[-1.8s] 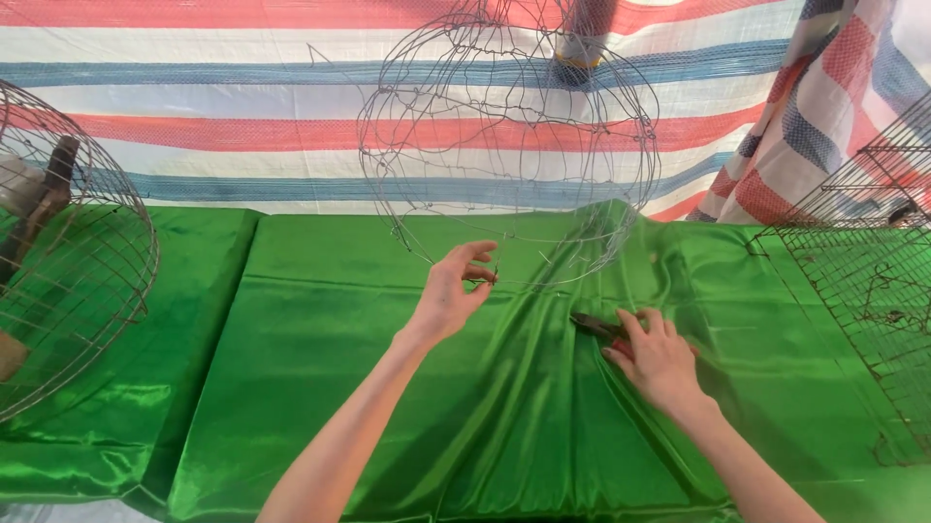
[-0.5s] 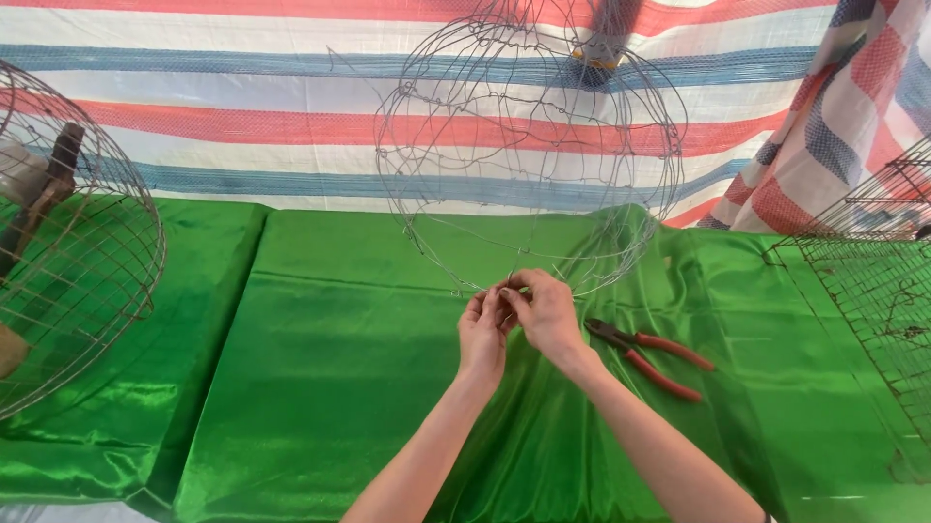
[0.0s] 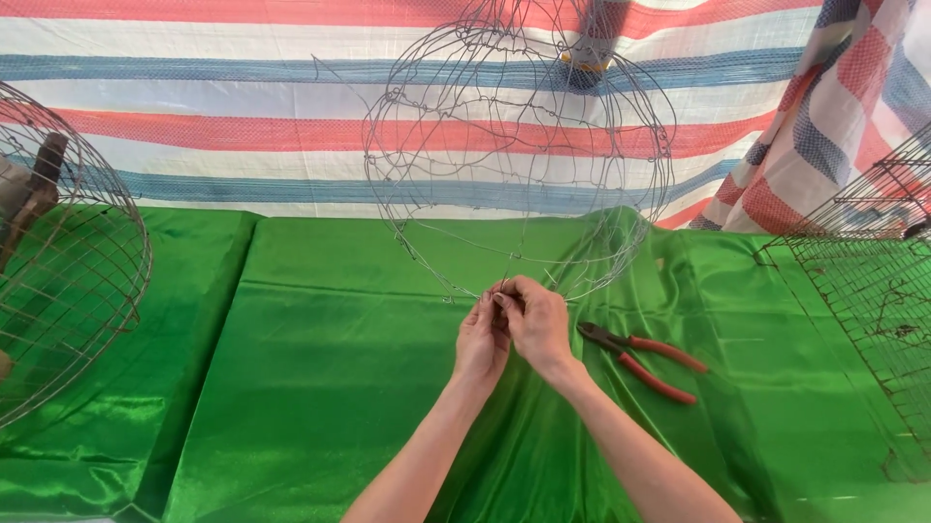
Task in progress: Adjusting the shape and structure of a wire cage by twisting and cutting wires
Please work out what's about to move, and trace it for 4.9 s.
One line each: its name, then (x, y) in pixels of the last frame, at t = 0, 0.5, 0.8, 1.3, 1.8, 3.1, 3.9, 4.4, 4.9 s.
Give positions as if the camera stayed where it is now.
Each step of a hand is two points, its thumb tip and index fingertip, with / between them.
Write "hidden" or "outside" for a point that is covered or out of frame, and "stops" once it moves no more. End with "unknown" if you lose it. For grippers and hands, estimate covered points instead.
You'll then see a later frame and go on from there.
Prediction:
red-handled cutting pliers: (633, 354) (633, 354) (633, 354) (628, 350) (631, 351) (558, 298) (557, 301) stops
right hand: (499, 297)/(494, 299) (500, 299)/(496, 300) (508, 300)/(500, 295) (622, 354)/(632, 327) (649, 381)/(655, 345) (604, 315)/(606, 284) (598, 324)/(602, 295) (591, 317)/(598, 285) (587, 317)/(596, 290)

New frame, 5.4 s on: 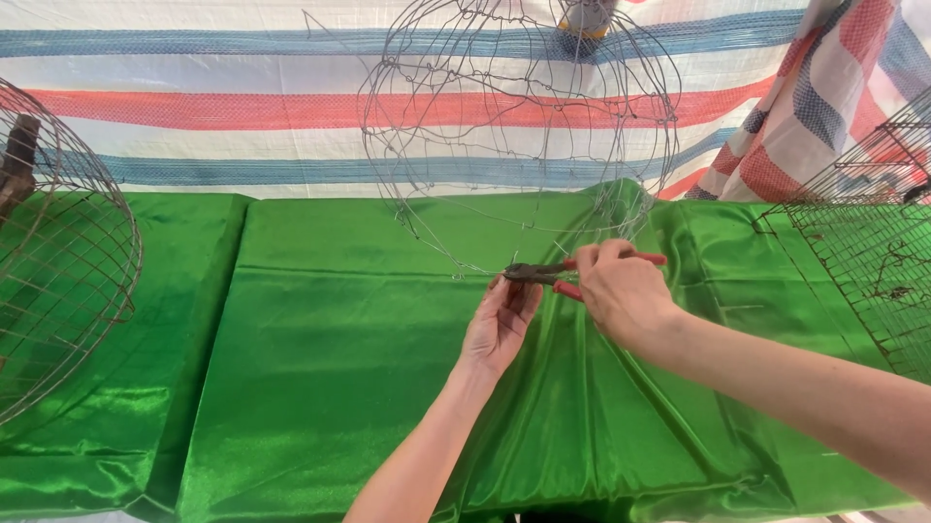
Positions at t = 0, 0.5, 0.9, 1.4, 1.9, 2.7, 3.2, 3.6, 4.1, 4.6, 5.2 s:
red-handled cutting pliers: (564, 276) (560, 279) (561, 276) (559, 279) (558, 279) (557, 282) (540, 326) (554, 307) (558, 295) (555, 287) (551, 287)
left hand: (505, 283)/(504, 276) (501, 281)/(510, 278) (501, 281)/(514, 272) (501, 281)/(516, 269) (501, 281)/(517, 269) (504, 278)/(517, 270) (489, 265)/(500, 265) (493, 259)/(509, 269) stops
right hand: (596, 286)/(605, 260) (587, 283)/(598, 263) (589, 287)/(603, 265) (587, 292)/(603, 266) (580, 291)/(601, 268) (583, 296)/(595, 278) (526, 339)/(535, 345) (551, 331)/(565, 312) (557, 319)/(569, 284) (552, 305)/(564, 271) (551, 307)/(556, 274)

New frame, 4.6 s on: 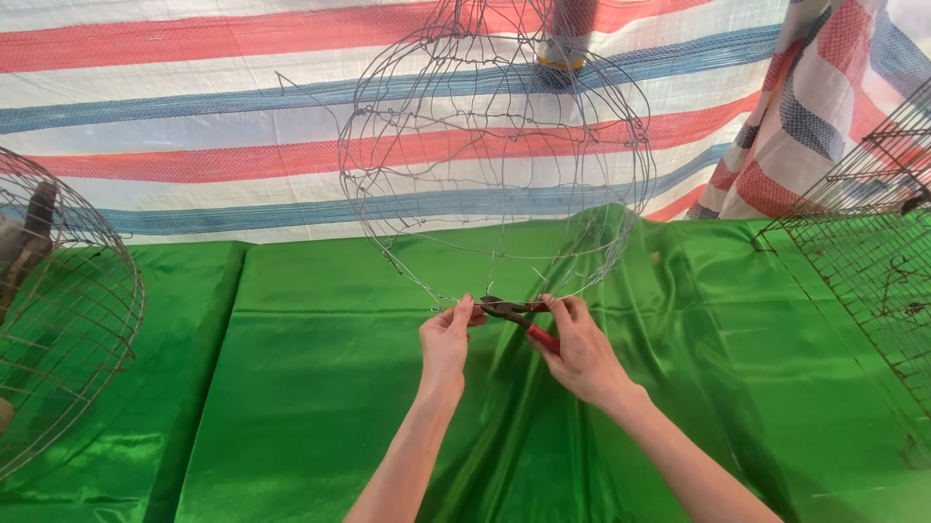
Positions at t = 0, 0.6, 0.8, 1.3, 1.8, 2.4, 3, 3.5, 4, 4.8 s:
right hand: (529, 339)/(542, 302) (533, 339)/(537, 305) (534, 339)/(536, 305) (547, 338)/(540, 296) (546, 341)/(536, 304) (549, 339)/(535, 303) (555, 337)/(534, 305) stops

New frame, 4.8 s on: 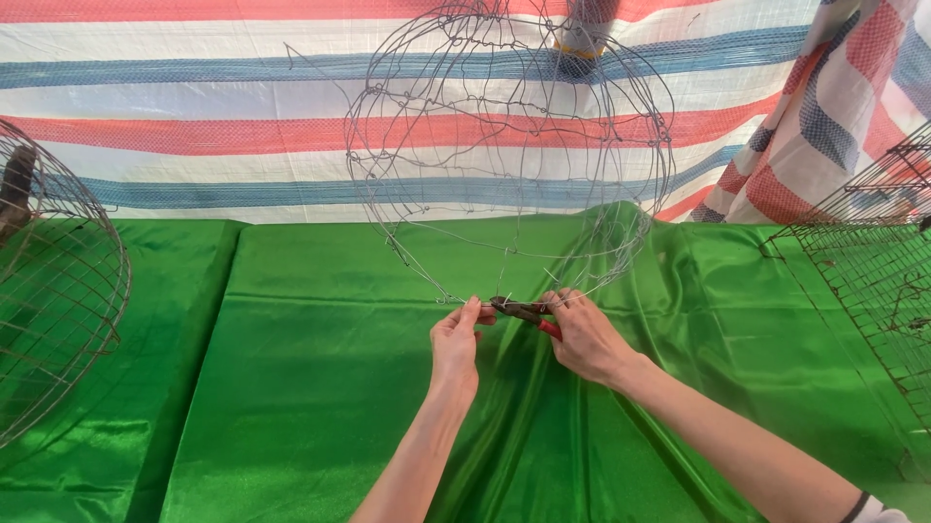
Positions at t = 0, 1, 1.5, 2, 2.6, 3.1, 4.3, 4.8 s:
red-handled cutting pliers: (543, 317) (625, 366) (635, 387) stops
left hand: (476, 300)/(490, 309) (483, 304)/(489, 298) (477, 309)/(484, 297) (480, 307)/(482, 299) (480, 305)/(482, 308) (480, 302)/(482, 308) (476, 300)/(485, 287) (477, 312)/(483, 293)
right hand: (560, 334)/(545, 311) (656, 405)/(621, 343) (553, 348)/(542, 330) (493, 312)/(474, 288) (489, 305)/(473, 301) (490, 299)/(473, 307) (568, 42)/(606, 24) (594, 64)/(583, 60)

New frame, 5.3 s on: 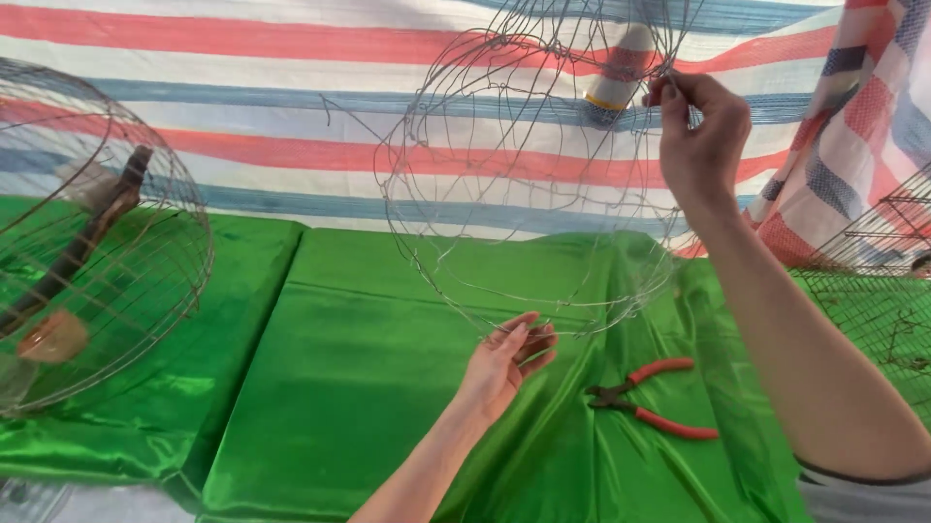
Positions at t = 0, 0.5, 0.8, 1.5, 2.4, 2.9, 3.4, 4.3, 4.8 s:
unfinished silver wire cage: (538, 174) (516, 206) (521, 205) (522, 206) (517, 201) (523, 201) stops
left hand: (523, 331)/(534, 318) (511, 366)/(513, 346) (497, 369)/(499, 352) (466, 349)/(467, 330) (482, 299)/(472, 278) (483, 292)/(473, 283) (480, 298)/(477, 291) (537, 288)/(537, 278) (527, 310)/(540, 295)
right hand: (673, 87)/(650, 88) (622, 120)/(615, 118) (631, 153)/(647, 119) (529, 309)/(516, 297) (541, 308)/(530, 267) (598, 283)/(598, 260) (587, 250)/(600, 228) (593, 261)/(598, 220) (590, 172)/(606, 161)

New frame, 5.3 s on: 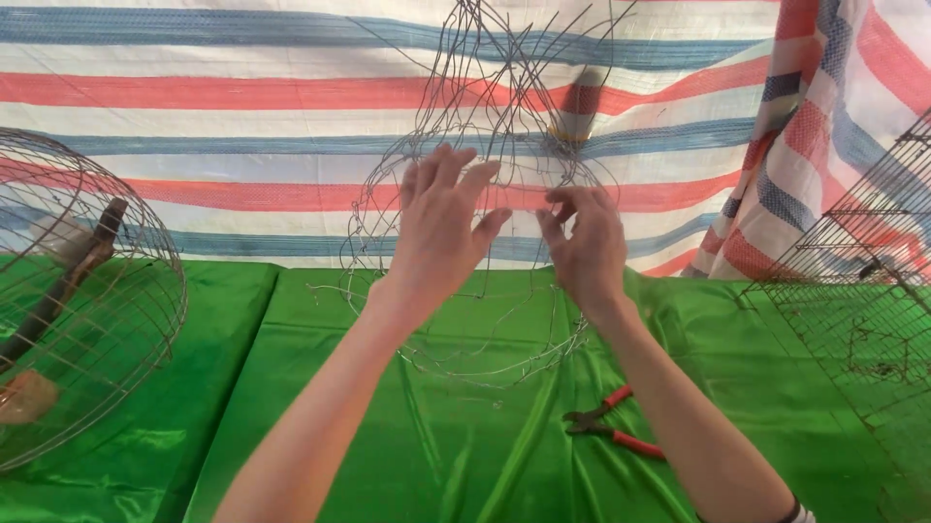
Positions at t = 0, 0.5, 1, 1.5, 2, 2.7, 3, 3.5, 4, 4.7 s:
left hand: (502, 213)/(494, 168) (509, 202)/(505, 189) (512, 189)/(510, 191) (514, 187)/(510, 192) (504, 190)/(512, 187) (496, 329)/(493, 309) (494, 338)/(490, 323) (471, 327)/(474, 322) (473, 330)/(472, 321) (475, 342)/(481, 320)
right hand: (545, 214)/(548, 199) (540, 209)/(542, 199) (534, 208)/(533, 198) (510, 214)/(515, 195) (527, 231)/(540, 189) (534, 273)/(525, 251) (521, 294)/(517, 276) (520, 293)/(508, 275) (512, 294)/(499, 288) (504, 273)/(497, 284)

